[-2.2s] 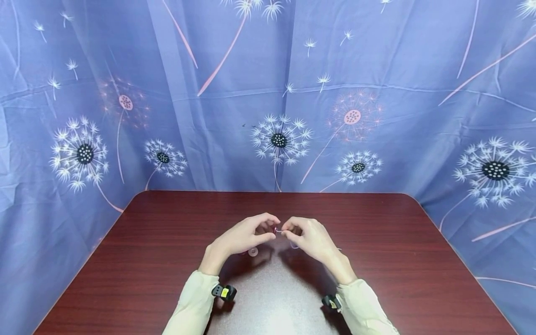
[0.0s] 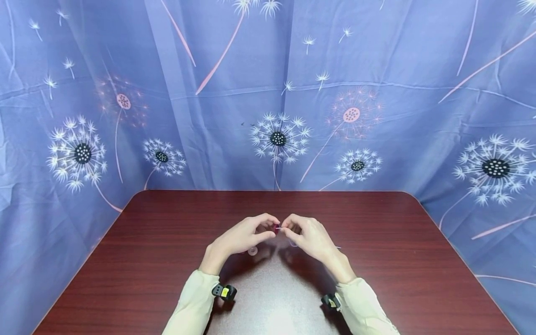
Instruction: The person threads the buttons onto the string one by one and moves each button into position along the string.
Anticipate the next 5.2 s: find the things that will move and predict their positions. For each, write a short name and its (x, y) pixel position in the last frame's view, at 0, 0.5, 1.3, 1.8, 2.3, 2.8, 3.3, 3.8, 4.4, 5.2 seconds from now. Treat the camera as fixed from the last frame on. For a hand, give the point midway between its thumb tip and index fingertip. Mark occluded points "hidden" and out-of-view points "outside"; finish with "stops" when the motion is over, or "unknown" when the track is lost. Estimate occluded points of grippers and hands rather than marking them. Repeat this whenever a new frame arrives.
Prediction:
dark magenta button: (276, 228) (276, 229) (277, 229) (277, 228) (278, 227) (278, 226) (278, 229) (279, 230) (283, 234) (289, 239)
thin lilac string: (286, 231) (283, 232) (282, 233) hidden hidden hidden (275, 228) (276, 228) (277, 230) (280, 232)
left hand: (280, 230) (280, 231) (280, 232) (280, 230) (280, 228) (278, 228) (277, 229) (275, 227) (272, 227) (270, 225)
right hand: (285, 230) (283, 232) (280, 234) (279, 236) (280, 234) (280, 230) (280, 231) (283, 232) (287, 235) (292, 240)

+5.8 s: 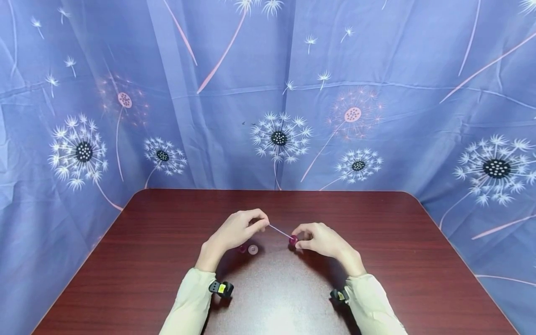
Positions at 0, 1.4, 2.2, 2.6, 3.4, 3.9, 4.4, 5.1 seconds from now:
right hand: (297, 241) (305, 244) (299, 231) (294, 229) (284, 227) stops

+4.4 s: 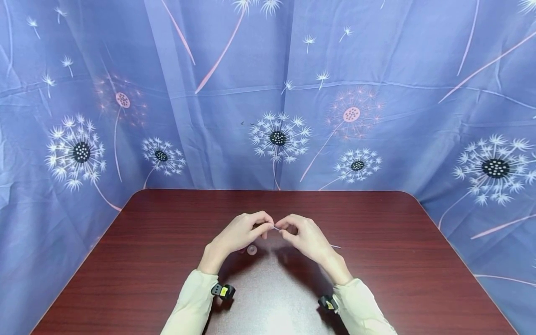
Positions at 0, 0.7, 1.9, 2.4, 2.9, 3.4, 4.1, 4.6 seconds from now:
pale pink button: (252, 249) (252, 249) hidden (253, 249) (252, 247) (258, 236) (263, 230) (267, 226)
left hand: (275, 227) (277, 229) (263, 245) (258, 252) (257, 250) (263, 237) (267, 232) (270, 228)

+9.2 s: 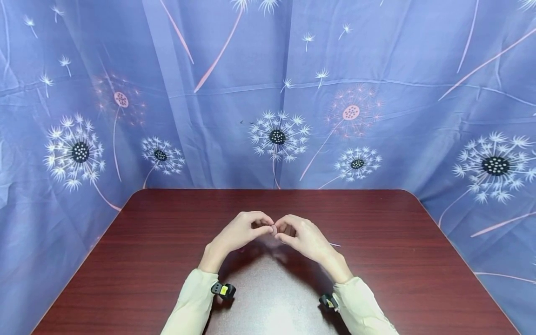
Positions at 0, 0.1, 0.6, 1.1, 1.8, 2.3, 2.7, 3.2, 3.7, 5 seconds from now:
pale pink button: (274, 230) (274, 230) (274, 230) (275, 230) (280, 232) (282, 235) (285, 236) (289, 239) (293, 243) (294, 244)
thin lilac string: hidden hidden hidden (272, 228) (274, 229) (275, 230) (275, 231) (277, 232) (280, 235) (282, 236)
right hand: (277, 233) (277, 233) (276, 232) (277, 231) (282, 233) (286, 234) (288, 236) (292, 239) (295, 244) (297, 232)

